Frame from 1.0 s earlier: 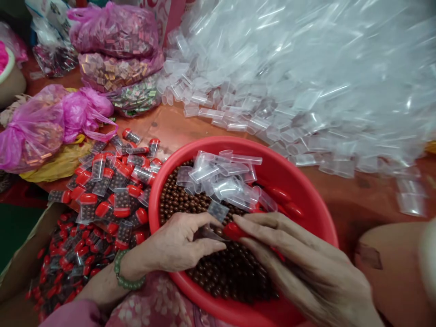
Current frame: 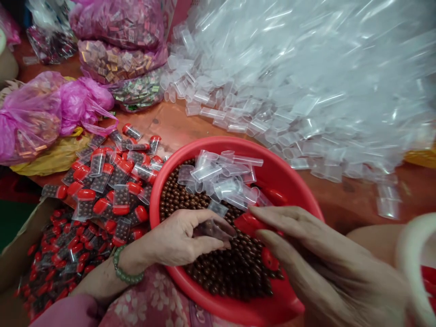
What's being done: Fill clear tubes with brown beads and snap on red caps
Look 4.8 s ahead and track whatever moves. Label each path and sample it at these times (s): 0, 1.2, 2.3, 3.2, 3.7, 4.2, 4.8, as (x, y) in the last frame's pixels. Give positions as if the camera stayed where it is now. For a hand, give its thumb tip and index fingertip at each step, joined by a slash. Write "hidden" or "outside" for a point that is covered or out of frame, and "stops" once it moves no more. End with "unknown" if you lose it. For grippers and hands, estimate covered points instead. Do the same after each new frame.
clear tube of brown beads: (215, 231) (212, 229) (211, 227) (200, 234) hidden hidden hidden
red cap: (249, 223) (222, 207) (218, 208) (204, 217) (154, 255) hidden hidden
left hand: (228, 246)/(237, 238) (219, 219)/(225, 230) (222, 216)/(230, 234) (206, 196)/(212, 223) (153, 232)/(172, 217) (75, 234)/(80, 219) (185, 220)/(199, 210)
right hand: (254, 232)/(248, 213) (224, 202)/(221, 202) (194, 227)/(219, 198) (193, 235)/(202, 206) (207, 247)/(197, 224) (212, 210)/(210, 204) (227, 233)/(211, 235)

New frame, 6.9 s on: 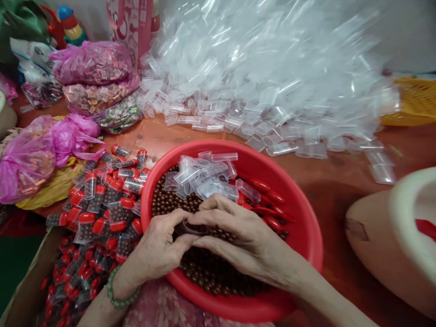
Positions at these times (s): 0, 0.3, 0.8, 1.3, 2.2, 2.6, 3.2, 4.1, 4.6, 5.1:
clear tube of brown beads: (191, 229) (191, 226) (205, 231) (206, 237) (196, 233) (190, 229) (193, 233) (203, 232) (203, 233) (195, 229)
red cap: hidden hidden hidden (260, 242) (227, 233) (214, 235) (223, 232) (239, 216) (223, 218) (207, 220)
left hand: (196, 236)/(203, 233) (194, 231)/(200, 230) (208, 242)/(216, 240) (220, 241)/(219, 236) (230, 249)/(211, 239) (221, 240)/(203, 233) (227, 235)/(215, 236) (220, 246)/(228, 221) (220, 242)/(228, 233) (218, 239)/(234, 224)
right hand: (200, 236)/(191, 229) (201, 242)/(208, 248) (262, 245)/(278, 247) (258, 250)/(255, 232) (230, 239)/(221, 228) (217, 245)/(208, 226) (220, 236)/(217, 221) (236, 224)/(241, 202) unknown

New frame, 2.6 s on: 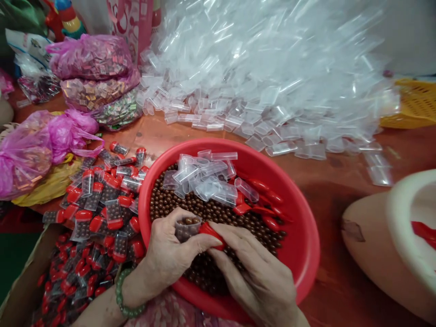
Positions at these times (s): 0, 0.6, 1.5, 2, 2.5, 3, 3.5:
clear tube of brown beads: (187, 228) (190, 232) (201, 232) (201, 232) (193, 228) (195, 230) (192, 232)
red cap: (211, 234) (220, 231) (237, 215) (221, 217) (204, 219) (192, 220) (199, 222)
left hand: (218, 239)/(200, 232) (224, 234)/(212, 235) (217, 245)/(225, 220) (217, 242)/(225, 233) (215, 238)/(231, 223) (215, 241)/(208, 241) (215, 236)/(205, 246)
right hand: (214, 244)/(205, 225) (217, 236)/(214, 221) (233, 223)/(239, 202) unknown

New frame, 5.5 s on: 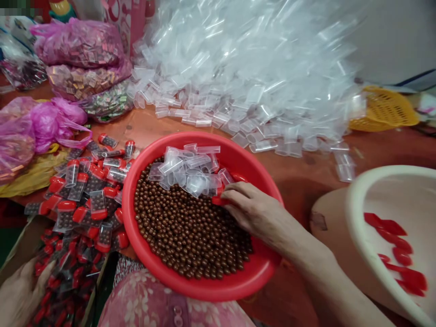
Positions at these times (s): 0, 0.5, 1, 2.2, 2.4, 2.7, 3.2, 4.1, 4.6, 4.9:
red cap: (219, 200) (215, 223) (219, 212) hidden hidden hidden hidden hidden hidden hidden
clear tube of brown beads: hidden hidden hidden (186, 185) (185, 195) (187, 212) (201, 206) (190, 235) (178, 235) (177, 229)
right hand: (224, 201)/(219, 203) (213, 226)/(218, 225) (215, 217)/(212, 208) (212, 180)/(193, 169) (202, 198)/(186, 179) (193, 224)/(182, 211) (194, 213)/(197, 210) (181, 224)/(189, 229) (191, 230)/(183, 229) (237, 216)/(226, 214)

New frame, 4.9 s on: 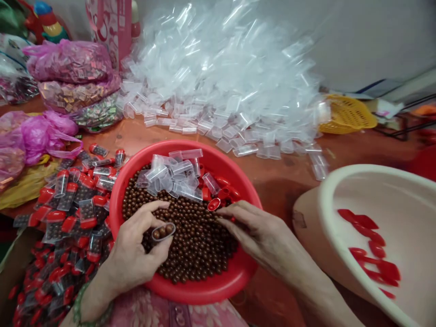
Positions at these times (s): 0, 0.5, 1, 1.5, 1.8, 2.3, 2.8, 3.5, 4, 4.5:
clear tube of brown beads: (161, 234) (168, 228) (172, 229) (172, 230) (175, 233) (176, 240) (174, 239) (174, 242) (174, 242) hidden
red cap: hidden (210, 209) (193, 220) (189, 226) (194, 218) (185, 227) (193, 241) (177, 236) (176, 235) (177, 240)
left hand: (166, 237)/(167, 237) (175, 236)/(176, 226) (187, 238)/(185, 227) (180, 238)/(184, 231) (179, 238)/(185, 233) (184, 251)/(182, 251) (183, 248)/(188, 245) (185, 254)/(186, 249) (184, 253)/(186, 249) (183, 254)/(178, 256)
right hand: (218, 219)/(210, 218) (215, 210)/(208, 211) (221, 213)/(210, 212) (184, 232)/(174, 221) (189, 223)/(189, 205) (185, 235)/(181, 225) (196, 249)/(198, 248) (182, 238)/(175, 234) (180, 242)/(178, 244) (180, 247)/(171, 248)

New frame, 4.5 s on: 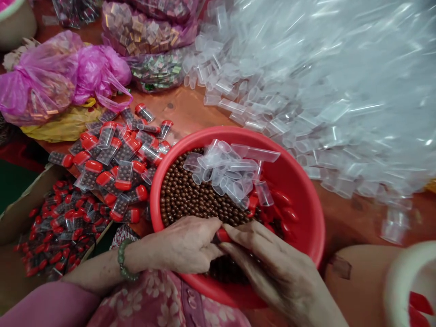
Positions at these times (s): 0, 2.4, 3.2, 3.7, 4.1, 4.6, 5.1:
clear tube of brown beads: hidden (237, 185) (222, 203) (208, 222) (228, 227) (218, 230) (212, 216)
right hand: (229, 244)/(220, 241) (246, 189)/(236, 179) (204, 223)/(192, 220) (216, 237)/(200, 216) (252, 250)/(222, 217) (276, 217)/(267, 211) (258, 203)/(250, 202)

